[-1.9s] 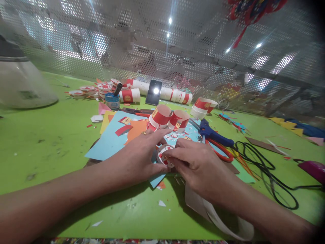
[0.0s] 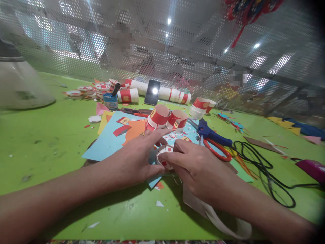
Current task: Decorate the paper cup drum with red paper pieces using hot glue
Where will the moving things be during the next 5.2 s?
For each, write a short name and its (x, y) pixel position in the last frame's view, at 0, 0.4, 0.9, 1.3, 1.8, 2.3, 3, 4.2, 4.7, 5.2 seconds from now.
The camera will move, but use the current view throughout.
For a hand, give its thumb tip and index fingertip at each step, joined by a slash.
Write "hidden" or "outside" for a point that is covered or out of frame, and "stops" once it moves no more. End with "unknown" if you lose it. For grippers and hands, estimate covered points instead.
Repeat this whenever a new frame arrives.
left hand: (167, 168)/(173, 131) (165, 169)/(174, 135) (170, 168)/(173, 134) (167, 169)/(168, 132) stops
right hand: (173, 161)/(162, 166) (172, 162)/(166, 170) (179, 145)/(170, 147) (179, 146)/(172, 150) (175, 160)/(169, 167) (178, 166)/(164, 170) (177, 166)/(161, 168) (206, 168)/(233, 181) unknown

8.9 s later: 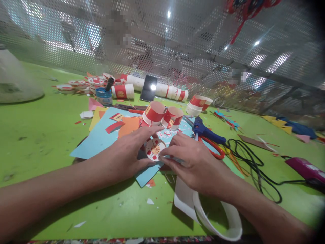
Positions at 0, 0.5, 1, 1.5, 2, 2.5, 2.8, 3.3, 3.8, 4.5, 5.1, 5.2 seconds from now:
right hand: (166, 157)/(162, 162) (164, 164)/(160, 166) (165, 164)/(161, 165) (165, 162)/(161, 165) (166, 163)/(162, 166) (181, 148)/(172, 152) (172, 159)/(163, 166) (168, 162)/(159, 169) (170, 161)/(161, 167) (168, 164)/(152, 167) (170, 162)/(165, 170) (169, 163)/(161, 168)

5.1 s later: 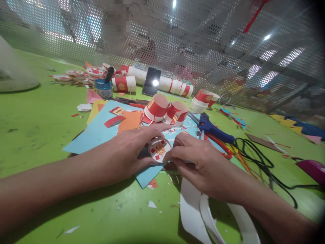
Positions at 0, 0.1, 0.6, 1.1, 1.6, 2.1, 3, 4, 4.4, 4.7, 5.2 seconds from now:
round white paper cup drum with red decorations: (160, 150) (160, 150) (160, 150) (161, 151) (161, 149) (159, 151) (160, 149) (162, 140) (162, 136) (154, 133) (155, 135)
left hand: (159, 161)/(170, 129) (160, 160)/(171, 129) (162, 161)/(174, 130) (161, 161)/(175, 128) (159, 158)/(171, 126) (159, 160)/(170, 125) (159, 157)/(168, 125) (158, 166)/(195, 146) (154, 142)/(175, 120) (155, 143)/(158, 110) (156, 146)/(159, 112)
right hand: (174, 162)/(169, 169) (173, 162)/(164, 167) (176, 159)/(171, 168) (185, 148)/(174, 153) (178, 149)/(178, 153) (171, 155)/(167, 159) (180, 138)/(179, 146) (184, 134)/(183, 144) (183, 136)/(183, 145) (183, 135)/(184, 146) (168, 152)/(166, 147)

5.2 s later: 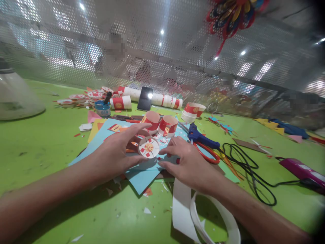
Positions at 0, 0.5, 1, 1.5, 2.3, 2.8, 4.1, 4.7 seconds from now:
round white paper cup drum with red decorations: (148, 148) (152, 146) (138, 123) (149, 149) (154, 154) (152, 149) hidden (139, 152)
cut paper cup rim with red-and-white strip: (208, 217) (208, 217) (208, 217) (208, 217) (208, 217) (208, 217) (208, 217) (200, 215)
left hand: (149, 157)/(151, 128) (155, 155)/(154, 128) (144, 127)/(137, 108) (151, 159)/(152, 136) (155, 168)/(160, 138) (155, 160)/(158, 134) unknown
right hand: (161, 162)/(159, 157) (159, 160)/(156, 162) (166, 156)/(161, 159) (173, 158)/(168, 163) (158, 152)/(151, 146) (157, 147)/(165, 153) (168, 157)/(162, 152) (179, 170)/(163, 161)

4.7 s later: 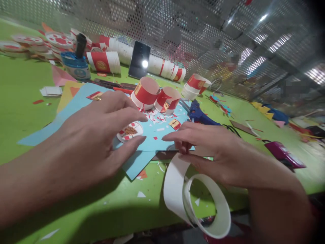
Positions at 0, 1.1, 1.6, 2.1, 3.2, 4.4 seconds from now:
cut paper cup rim with red-and-white strip: (199, 200) (224, 179) (215, 174) (208, 168) (209, 174) (207, 176)
light blue paper sheet: (69, 116) (80, 127) (78, 126) (80, 124) stops
left hand: (138, 134)/(147, 123) (160, 162)/(160, 169) (158, 152)/(158, 152) (159, 144)/(155, 149) (161, 149)/(157, 156) (161, 151)/(157, 158)
right hand: (181, 155)/(162, 145) (206, 131)/(196, 111) (202, 135)/(190, 120) (205, 133)/(191, 124) (186, 148)/(204, 159) (192, 151)/(202, 161)

